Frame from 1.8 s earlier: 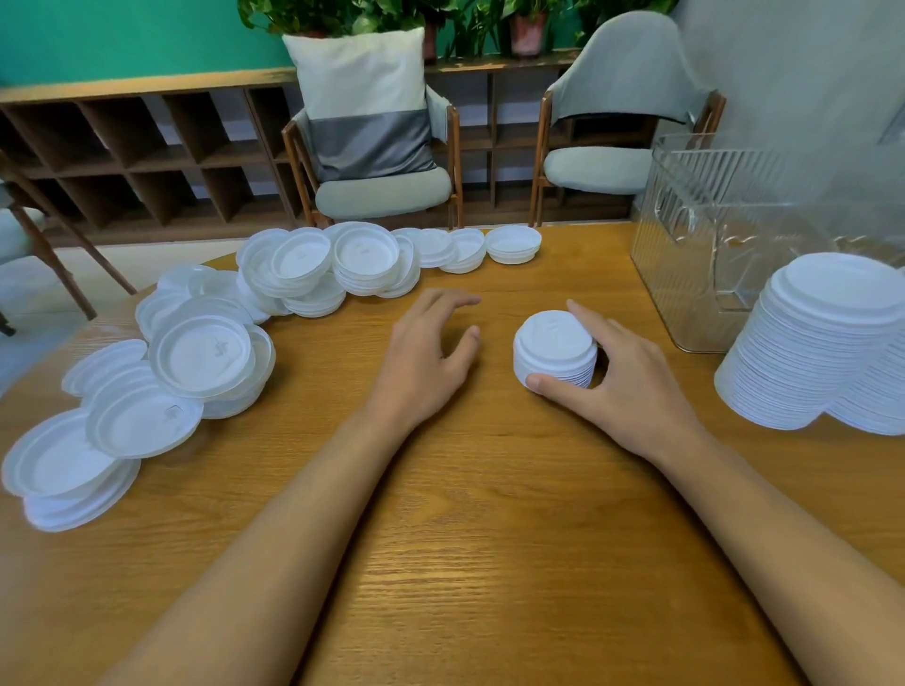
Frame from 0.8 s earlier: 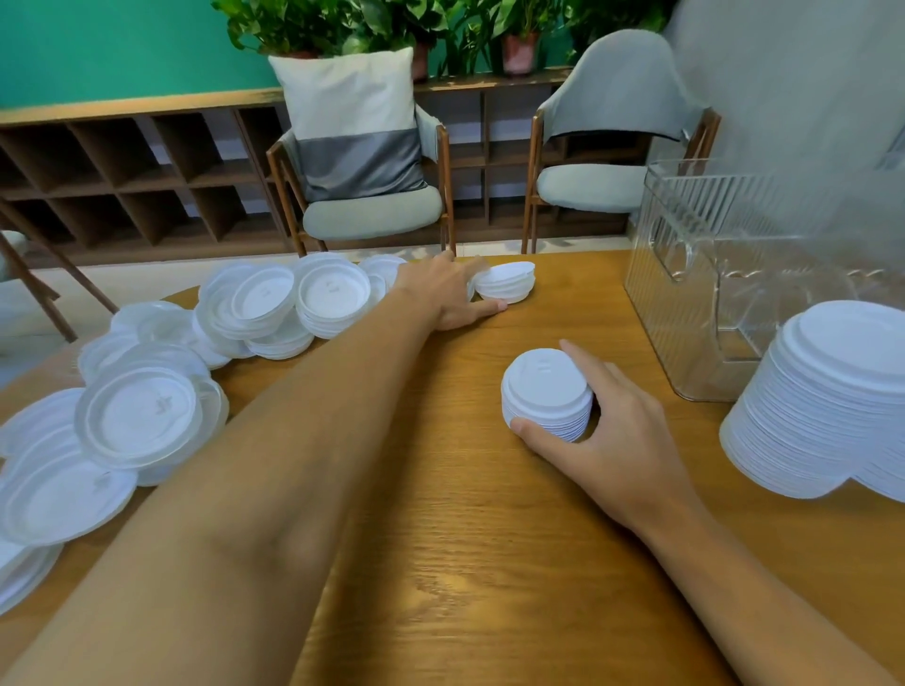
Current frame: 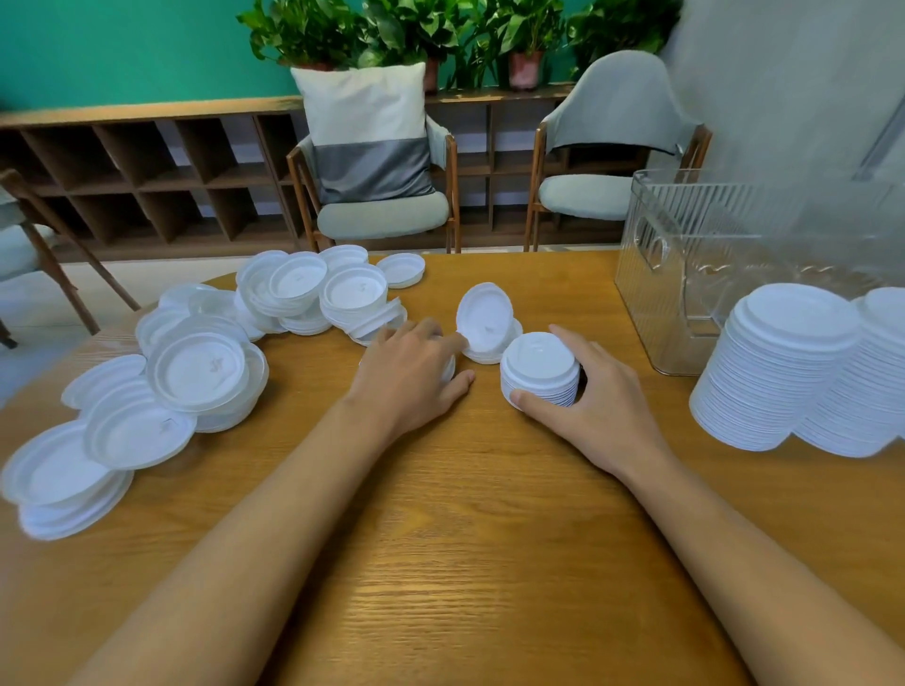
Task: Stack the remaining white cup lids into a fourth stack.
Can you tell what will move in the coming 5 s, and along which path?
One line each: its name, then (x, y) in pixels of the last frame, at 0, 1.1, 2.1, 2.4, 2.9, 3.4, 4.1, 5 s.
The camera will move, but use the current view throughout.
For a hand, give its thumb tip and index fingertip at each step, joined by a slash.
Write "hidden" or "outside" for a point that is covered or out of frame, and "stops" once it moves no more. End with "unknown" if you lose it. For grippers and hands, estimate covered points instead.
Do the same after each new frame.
short stack of white cup lids: (539, 372) (516, 392) (503, 406) stops
white cup lid: (485, 314) (474, 332) (496, 380) (495, 379) (495, 381) (500, 385) (500, 385) hidden
white cup lid: (492, 349) (492, 349) (492, 349) (492, 349) (492, 349) (492, 349) (492, 349) (453, 362)
white cup lid: (445, 365) hidden (350, 387) stops
left hand: (474, 370)/(466, 340) (473, 353)/(461, 311) (490, 421)/(491, 311) (520, 403)/(488, 321) (515, 402)/(487, 322) (511, 415)/(492, 322) (531, 407)/(497, 331) (452, 395)/(447, 387)
right hand: (512, 394)/(552, 326) (498, 424)/(521, 322) (492, 440)/(495, 349) (493, 442)/(496, 348) (494, 444)/(497, 349) (494, 448)/(500, 345) (491, 452)/(504, 342) (493, 437)/(510, 335)

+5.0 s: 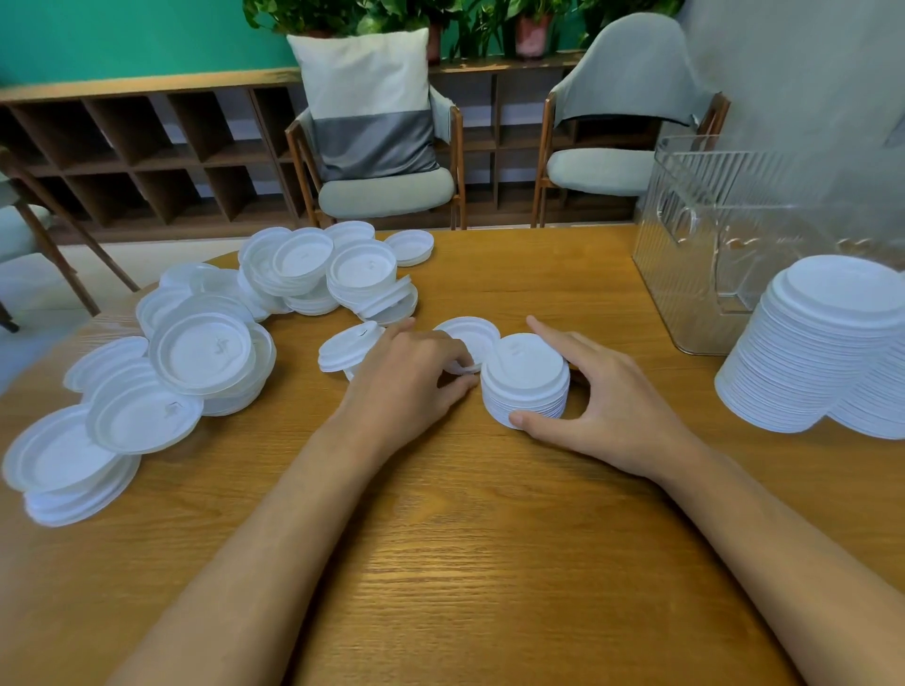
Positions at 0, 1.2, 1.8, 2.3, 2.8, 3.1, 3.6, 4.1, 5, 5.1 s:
short stack of white cup lids: (525, 382) (522, 381) (518, 382) (487, 379) (450, 380) (452, 380) (449, 388) stops
white cup lid: (467, 342) (518, 354) (513, 360) hidden hidden hidden hidden hidden hidden hidden
white cup lid: (349, 347) (349, 347) (349, 347) (341, 349) (331, 346) (352, 333) (412, 360) (418, 361) stops
left hand: (468, 376)/(462, 368) (493, 342)/(497, 338) (540, 388)/(506, 329) (372, 337)/(367, 311) (369, 343)/(353, 329) (403, 336)/(377, 307) (453, 375)/(441, 316) (473, 384)/(426, 350) (472, 397)/(437, 349) (475, 397)/(436, 349)
right hand: (513, 420)/(529, 313) (510, 416)/(533, 293) (509, 424)/(526, 309) (469, 418)/(495, 310) (436, 416)/(454, 314) (436, 412)/(457, 313) (433, 415)/(444, 320) (432, 416)/(446, 318) (432, 433)/(452, 320) (433, 434)/(451, 321)

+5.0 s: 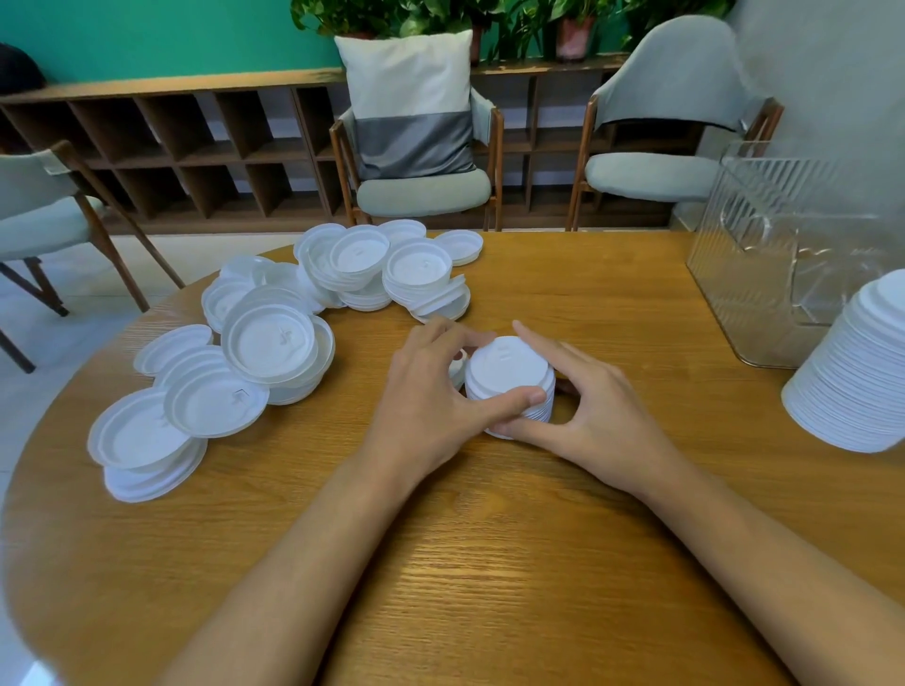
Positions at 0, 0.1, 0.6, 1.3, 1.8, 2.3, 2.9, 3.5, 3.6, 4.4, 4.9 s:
white cup lid: (458, 368) (458, 368) (438, 362) (446, 334) (454, 315) (505, 363) (508, 368) hidden hidden hidden hidden
white cup lid: hidden hidden (452, 371) (452, 371) (452, 371) (452, 371) (452, 371) (445, 350) (444, 346) (455, 319) (492, 353)
left hand: (538, 399)/(499, 349) (541, 399)/(498, 349) (461, 370)/(460, 354) (467, 350)/(454, 344) (437, 309)/(435, 289) (487, 347)/(491, 326) (529, 395)/(498, 337) (465, 345)/(460, 343) (475, 355)/(456, 349) (430, 304)/(430, 294) (458, 319)/(460, 314)
right hand: (495, 433)/(514, 321) (496, 434)/(513, 322) (506, 412)/(528, 314) (505, 411)/(529, 314) (504, 405)/(529, 307) (496, 420)/(507, 319) (502, 432)/(512, 321) (506, 414)/(528, 317) (506, 415)/(528, 316) (505, 404)/(523, 321) (496, 416)/(519, 302)

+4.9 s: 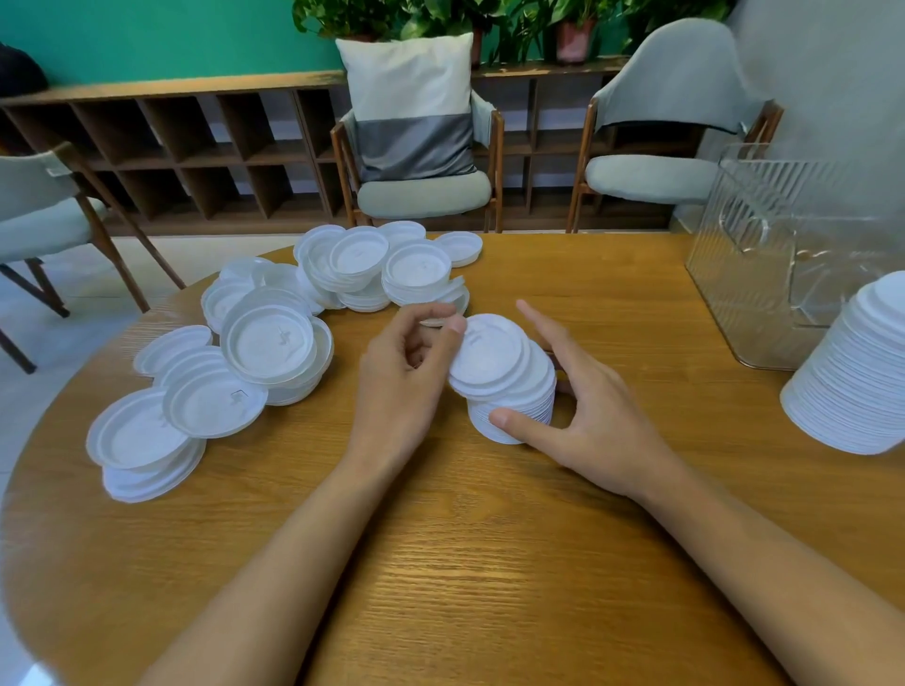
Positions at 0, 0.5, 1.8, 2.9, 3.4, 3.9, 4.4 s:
short stack of white cup lids: (513, 396) (507, 392) (516, 375) stops
white cup lid: (447, 293) (447, 293) (442, 294) (508, 344) (513, 354) hidden hidden
white cup lid: (454, 307) (454, 307) (454, 307) (454, 307) (454, 307) (454, 307) (453, 326)
left hand: (456, 320)/(459, 315) (527, 386)/(500, 335) (444, 323)/(435, 291) (465, 327)/(475, 320) (532, 380)/(507, 324) (470, 320)/(480, 321) (448, 351)/(444, 343)
right hand: (494, 417)/(517, 303) (495, 419)/(506, 318) (497, 412)/(523, 310) (499, 407)/(530, 293) (502, 406)/(518, 314) stops

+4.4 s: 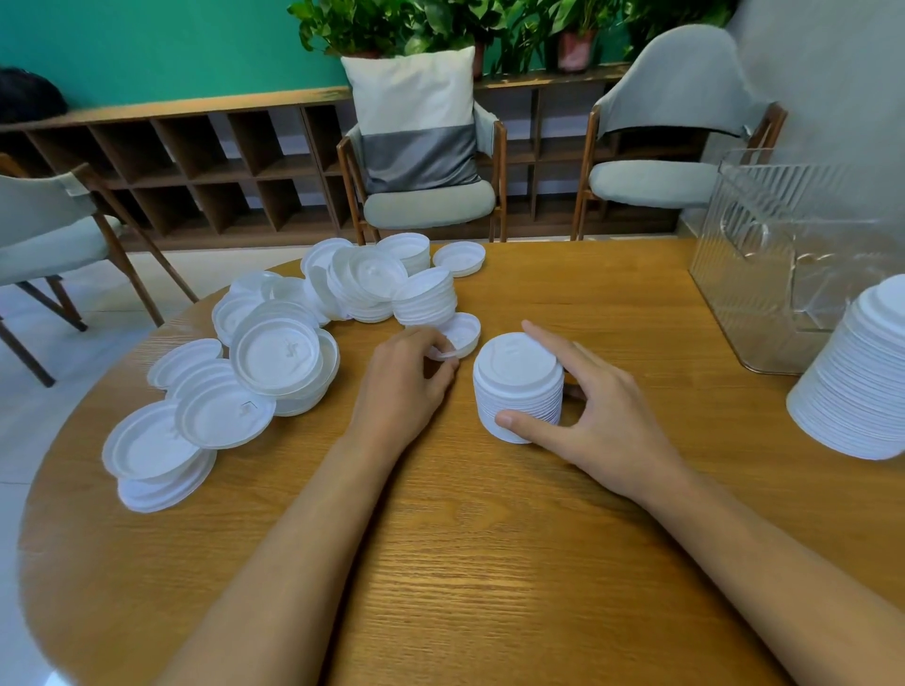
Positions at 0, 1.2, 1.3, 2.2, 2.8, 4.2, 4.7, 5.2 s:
white cup lid: (454, 337) (518, 349) (518, 350) hidden hidden hidden hidden hidden
white cup lid: (421, 286) (421, 286) (421, 286) (426, 301) (430, 309) (517, 352) (514, 351) hidden
left hand: (452, 360)/(447, 352) (508, 346)/(504, 323) (515, 358)/(506, 311) (442, 341)/(440, 306) (436, 342)/(432, 330) (533, 368)/(509, 319) (503, 340)/(496, 325) (444, 352)/(445, 331)
right hand: (503, 421)/(523, 322) (508, 411)/(533, 314) (509, 413)/(532, 316) (509, 412)/(530, 320) (509, 412)/(531, 320) (504, 405)/(535, 306) (507, 408)/(524, 320) (510, 404)/(531, 318)

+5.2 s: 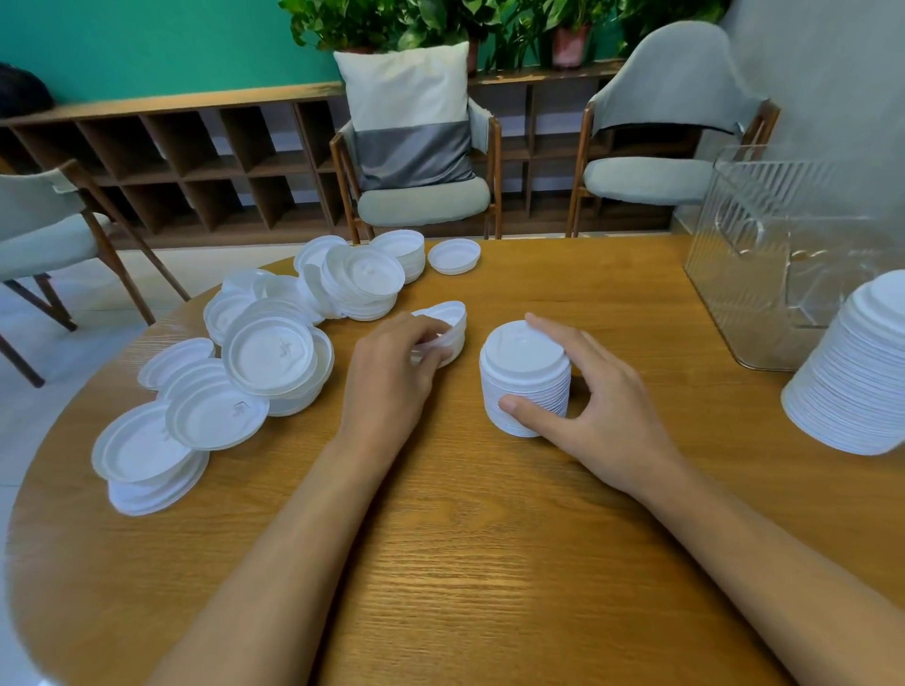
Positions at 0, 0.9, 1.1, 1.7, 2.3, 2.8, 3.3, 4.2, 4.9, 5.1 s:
white cup lid: (438, 321) (467, 304) (502, 327) (525, 344) (527, 348) hidden hidden hidden hidden hidden
white cup lid: (445, 345) (445, 345) (445, 345) (445, 345) (445, 345) (423, 339) (434, 328) (468, 299) (517, 352) (517, 348)
left hand: (440, 351)/(441, 329) (431, 301)/(440, 290) (471, 318)/(471, 296) (536, 365)/(511, 317) (555, 371)/(518, 319) (440, 346)/(444, 319) (442, 362)/(450, 340) (437, 302)/(438, 281) (514, 332)/(513, 324) (531, 365)/(505, 301)
right hand: (507, 403)/(527, 315) (505, 401)/(540, 294) (507, 398)/(541, 291) (508, 398)/(535, 304) (512, 411)/(537, 320) (511, 401)/(541, 316) (512, 402)/(542, 318) (511, 395)/(538, 320) (504, 408)/(517, 326) (505, 411)/(527, 310)

